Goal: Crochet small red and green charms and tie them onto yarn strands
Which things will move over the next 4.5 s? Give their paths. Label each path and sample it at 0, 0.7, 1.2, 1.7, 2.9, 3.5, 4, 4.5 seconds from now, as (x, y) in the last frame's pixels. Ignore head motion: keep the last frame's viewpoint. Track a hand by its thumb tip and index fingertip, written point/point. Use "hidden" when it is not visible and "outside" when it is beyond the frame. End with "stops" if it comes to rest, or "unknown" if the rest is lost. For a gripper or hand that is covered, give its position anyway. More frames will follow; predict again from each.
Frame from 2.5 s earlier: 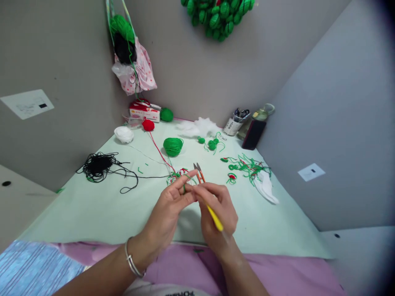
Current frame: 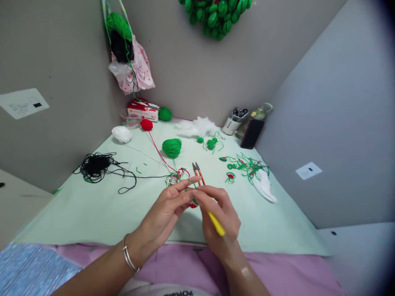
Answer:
yellow-handled crochet hook: (216, 224) (260, 180) (281, 186) (303, 192) (226, 225) (237, 195) (247, 198) (236, 237)
small red, white and green crochet charm: (193, 203) (241, 199) (313, 208) (285, 203) (201, 205) (204, 214) (192, 196) (192, 195)
green yarn ball: (172, 148) (172, 148) (185, 153) (180, 153) (184, 148) stops
left hand: (196, 189)/(199, 175) (173, 163)/(169, 155) (153, 71)/(151, 77) (154, 133)/(155, 122) (206, 189)/(203, 171) (208, 201)/(207, 179) (194, 184)/(191, 171) (194, 182)/(189, 167)
right hand: (206, 199)/(198, 192) (257, 178)/(251, 179) (325, 192)/(329, 192) (293, 186)/(286, 185) (207, 202)/(202, 190) (213, 188)/(207, 186) (224, 192)/(218, 193) (209, 215)/(202, 207)

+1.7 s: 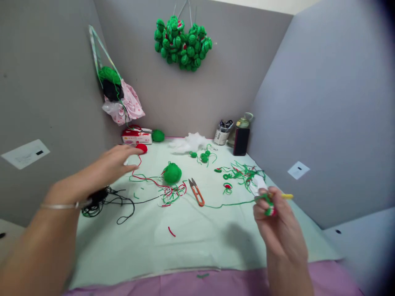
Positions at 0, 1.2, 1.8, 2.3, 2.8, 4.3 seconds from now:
yellow-handled crochet hook: (283, 197) (216, 243) (223, 210) (232, 211) (226, 253) (222, 220)
small red, white and green crochet charm: (270, 210) (192, 225) (197, 235) (186, 217) (185, 216) (194, 218)
left hand: (144, 161)/(144, 151) (195, 209)/(193, 190) (199, 220)/(198, 197) (186, 204)/(184, 190) (184, 203)/(180, 188) (191, 217)/(189, 196)
right hand: (273, 192)/(268, 191) (198, 221)/(189, 210) (202, 206)/(194, 206) (212, 209)/(206, 211) (202, 234)/(191, 228) (204, 215)/(199, 215)

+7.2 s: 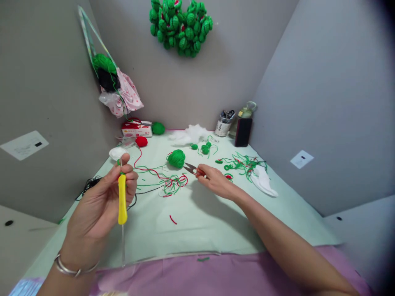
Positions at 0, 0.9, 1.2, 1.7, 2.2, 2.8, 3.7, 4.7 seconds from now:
yellow-handled crochet hook: (122, 199) (159, 204) (199, 214) (204, 207) (198, 212) (204, 213) (214, 222) (239, 198)
small red, white and green crochet charm: hidden (150, 195) (174, 205) (183, 203) (178, 204) (186, 207) (194, 230) (231, 220)
orange thread snips: (195, 170) (191, 184) stops
left hand: (120, 173)/(124, 158) (151, 183)/(152, 171) (175, 195)/(176, 185) (181, 203)/(176, 199) (178, 204)/(175, 203) (176, 200)/(176, 195) (180, 215)/(178, 210) (149, 172)/(150, 171)
right hand: (201, 176)/(197, 177) (176, 197)/(174, 172) (185, 205)/(172, 195) (187, 205)/(188, 200) (182, 207)/(184, 204) (187, 211)/(190, 206) (198, 234)/(204, 224) (234, 218)/(239, 209)

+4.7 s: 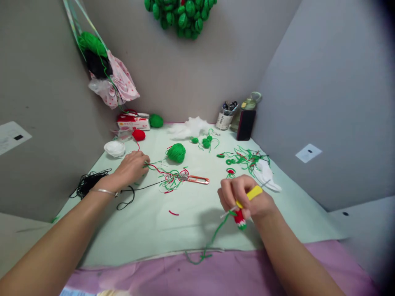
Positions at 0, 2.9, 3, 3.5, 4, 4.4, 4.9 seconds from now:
yellow-handled crochet hook: (249, 197) (235, 191) (236, 190) (238, 191) (233, 194) (235, 194) (236, 196)
small red, white and green crochet charm: (240, 220) (220, 208) (221, 207) (223, 209) (219, 211) (221, 212) (221, 215)
tangle of red, green and white yarn strands: (173, 179) (174, 177) (178, 177) (178, 177) (174, 178) (174, 168) (169, 169)
left hand: (148, 167)/(149, 166) (159, 162)/(156, 164) (160, 128)/(162, 136) (113, 69)/(112, 92) (180, 163)/(177, 165) (192, 142)/(193, 148) unknown
right hand: (244, 219)/(249, 208) (224, 209)/(228, 200) (224, 208)/(227, 199) (226, 212)/(230, 201) (221, 211)/(225, 201) (223, 214)/(228, 204) (225, 216)/(229, 205)

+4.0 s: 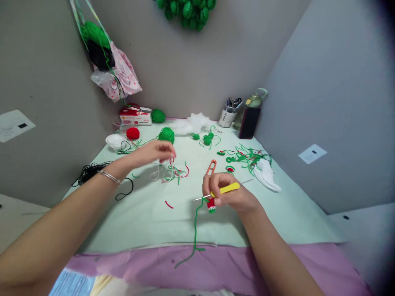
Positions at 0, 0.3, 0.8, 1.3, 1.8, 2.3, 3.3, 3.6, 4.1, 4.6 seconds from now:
yellow-handled crochet hook: (226, 189) (229, 189) (230, 191) (227, 188) (227, 195) (223, 204) (219, 207) (215, 201) (211, 202) (209, 205)
small red, white and green crochet charm: (211, 205) (213, 206) (213, 209) (211, 204) (212, 215) (200, 216) (192, 193) (189, 196) (186, 190) (185, 195)
tangle of red, green and white yarn strands: (170, 171) (169, 161) (165, 162) (182, 142) (194, 153) (162, 152) stops
left hand: (177, 156)/(174, 159) (189, 136)/(190, 143) unknown
right hand: (213, 205)/(219, 196) (215, 208)/(221, 199) (217, 209)/(222, 200) (214, 206)/(220, 197) (215, 219)/(220, 206) (202, 216)/(212, 211) (196, 196)/(202, 199) (193, 196)/(193, 192) (191, 193)/(190, 192) (187, 197)/(187, 192)

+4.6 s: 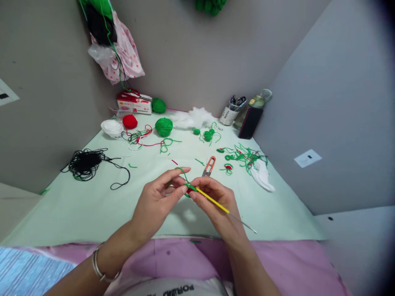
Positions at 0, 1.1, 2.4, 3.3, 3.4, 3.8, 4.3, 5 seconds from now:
yellow-handled crochet hook: (214, 201) (218, 210) (221, 230) (223, 257) (218, 262) (220, 245) (218, 243) (236, 215)
left hand: (188, 186)/(190, 172) (188, 184)/(193, 171) (191, 189)/(188, 168) (183, 195)/(186, 175) (185, 193)/(185, 173) (189, 195)/(183, 167) (191, 194)/(188, 167) (188, 194)/(188, 171)
right hand: (192, 192)/(191, 187) (197, 193)/(189, 187) (201, 202)/(192, 194) (201, 216)/(187, 209) (199, 218)/(186, 210) (198, 212)/(186, 204) (200, 211)/(190, 201) (212, 206)/(202, 201)

